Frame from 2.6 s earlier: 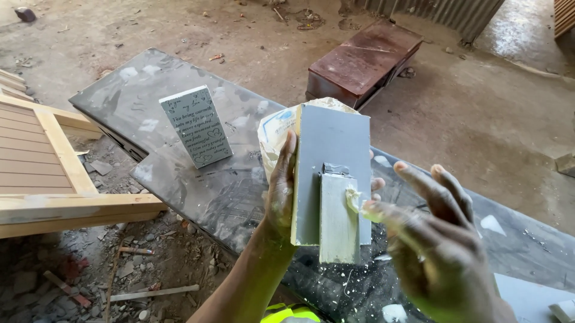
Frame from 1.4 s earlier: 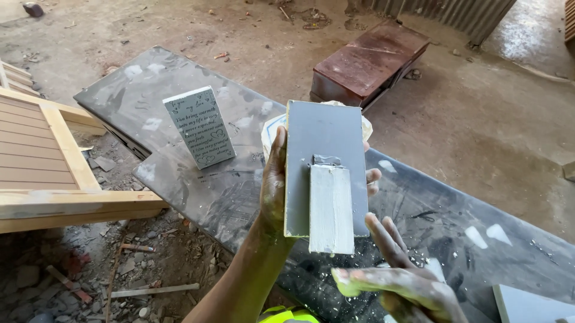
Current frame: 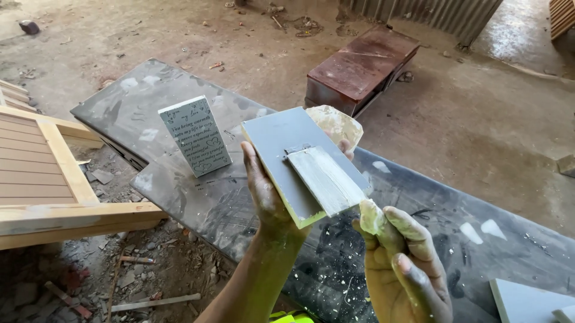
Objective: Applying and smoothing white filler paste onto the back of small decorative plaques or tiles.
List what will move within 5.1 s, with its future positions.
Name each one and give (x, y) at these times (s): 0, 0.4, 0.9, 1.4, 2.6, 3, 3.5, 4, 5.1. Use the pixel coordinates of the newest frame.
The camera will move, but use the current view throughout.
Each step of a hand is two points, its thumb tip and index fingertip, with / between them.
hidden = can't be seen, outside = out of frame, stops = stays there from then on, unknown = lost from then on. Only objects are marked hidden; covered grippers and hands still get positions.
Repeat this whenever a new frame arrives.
grey plaque with hinged stand: (304, 166) (291, 161) (277, 161) (275, 158) (269, 153) (314, 162) (326, 186) (342, 190) (339, 187)
left hand: (242, 146)/(288, 114) (232, 148)/(266, 102) (221, 150)/(252, 109) (220, 151)/(234, 111) (222, 149)/(225, 114) (312, 131)/(315, 119) (365, 166)/(347, 180) (393, 173)/(391, 169) (388, 159)/(360, 192)
right hand: (401, 263)/(389, 210) (387, 256)/(392, 201) (352, 281)/(354, 218) (350, 270)/(365, 201) (346, 237)/(354, 215) (336, 236)/(379, 180) (378, 258)/(377, 209) (393, 228)/(378, 202) (388, 236)/(364, 213)

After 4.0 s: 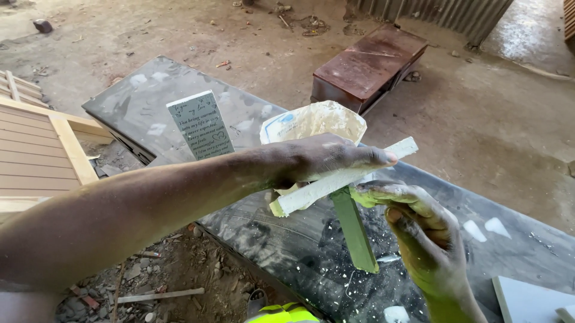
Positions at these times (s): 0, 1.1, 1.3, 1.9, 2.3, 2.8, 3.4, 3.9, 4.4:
grey plaque with hinged stand: (343, 179) (340, 176) (336, 171) (348, 172) (346, 150) (350, 143) (344, 145) (342, 129) (341, 151)
left hand: (392, 161)/(392, 161) (389, 148)/(361, 182) (376, 140)/(378, 159) (396, 152)/(367, 179) (389, 126)/(378, 152) (396, 115)/(360, 146) (385, 114)/(370, 141) (363, 87)/(378, 88) (282, 123)/(366, 104)
right hand: (393, 217)/(379, 192) (386, 222)/(364, 200) (407, 242)/(374, 233) (395, 199)/(375, 187) (415, 246)/(389, 237) (420, 223)/(392, 194) (432, 226)/(409, 199) (438, 256)/(403, 250) (434, 224)/(414, 204)

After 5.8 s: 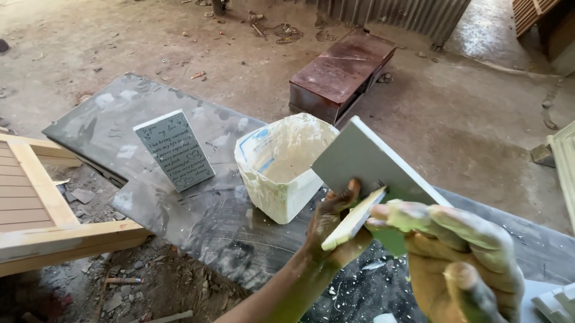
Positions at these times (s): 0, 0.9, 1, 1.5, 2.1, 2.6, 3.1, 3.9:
grey plaque with hinged stand: (377, 179) (364, 160) (362, 156) (341, 135) (352, 146) (346, 141) (341, 137) (338, 148)
left hand: (356, 182)/(360, 190) (341, 175)/(334, 134) (337, 170)/(333, 129) (319, 144)/(316, 120) (328, 155)/(328, 138) (317, 143)/(322, 126) (314, 141)/(318, 127) (326, 146)/(315, 130)
right hand: (460, 276)/(441, 214) (423, 221)/(408, 181) (423, 224)/(409, 185) (395, 314)/(381, 277) (477, 244)/(454, 213) (436, 242)/(421, 213) (435, 251)/(450, 228) (431, 239)/(413, 210)

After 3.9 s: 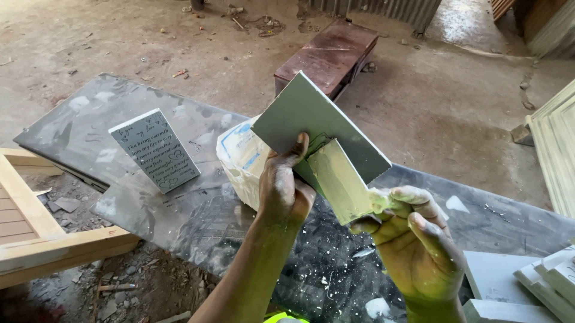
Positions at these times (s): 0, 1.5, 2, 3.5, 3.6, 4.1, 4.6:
grey plaque with hinged stand: (321, 137) (351, 227) (339, 220) (310, 224) (307, 225) (308, 224) (321, 216)
left hand: (308, 136)/(297, 121) (322, 194)/(345, 186) (333, 196)/(329, 195) (325, 202)/(333, 193) (321, 205)/(330, 195) (320, 200)/(322, 195) (326, 196)/(301, 176)
right hand: (413, 222)/(394, 195) (405, 166)/(387, 143) (384, 187)/(372, 167) (395, 232)/(370, 219) (400, 221)/(367, 206) (375, 226)/(345, 213) (366, 210)/(344, 185)

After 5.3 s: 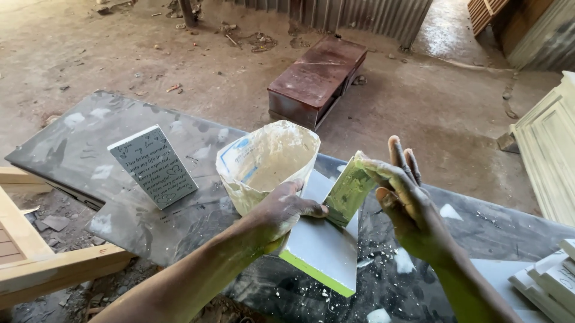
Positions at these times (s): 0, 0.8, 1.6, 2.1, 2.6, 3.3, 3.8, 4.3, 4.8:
left hand: (330, 213)/(298, 186) (320, 211)/(292, 181) (321, 212)/(314, 185) (320, 211)/(295, 181) (328, 208)/(310, 179) (327, 207)/(311, 177) (335, 211)/(318, 177) (313, 206)/(300, 180) (327, 207)/(317, 180)
right hand: (380, 193)/(369, 166) (376, 224)/(354, 203) (380, 208)/(369, 177) (382, 208)/(369, 180) (369, 219)/(355, 187) (367, 217)/(344, 197) (372, 218)/(346, 203) (378, 228)/(351, 217) (405, 203)/(389, 176)

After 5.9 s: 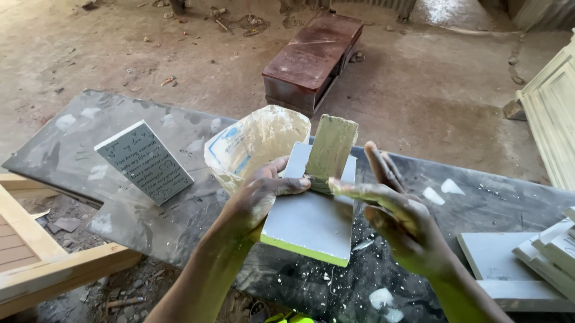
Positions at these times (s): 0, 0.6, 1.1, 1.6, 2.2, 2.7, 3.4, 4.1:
grey plaque with hinged stand: (312, 203) (312, 208) (318, 231) (313, 227) (311, 216) (307, 175) (303, 172) (303, 162)
left hand: (307, 184)/(310, 165) (305, 190)/(313, 158) (311, 222)/(330, 168) (303, 216)/(316, 167) (300, 208)/(309, 155) (295, 172)/(297, 142) (240, 155)/(312, 129) (318, 191)/(255, 170)
right hand: (370, 211)/(357, 183) (397, 197)/(371, 174) (420, 163)/(401, 143) (415, 170)/(395, 154) (390, 177)/(373, 163) (359, 258)/(331, 248) (378, 233)/(367, 194) (339, 256)/(319, 216)

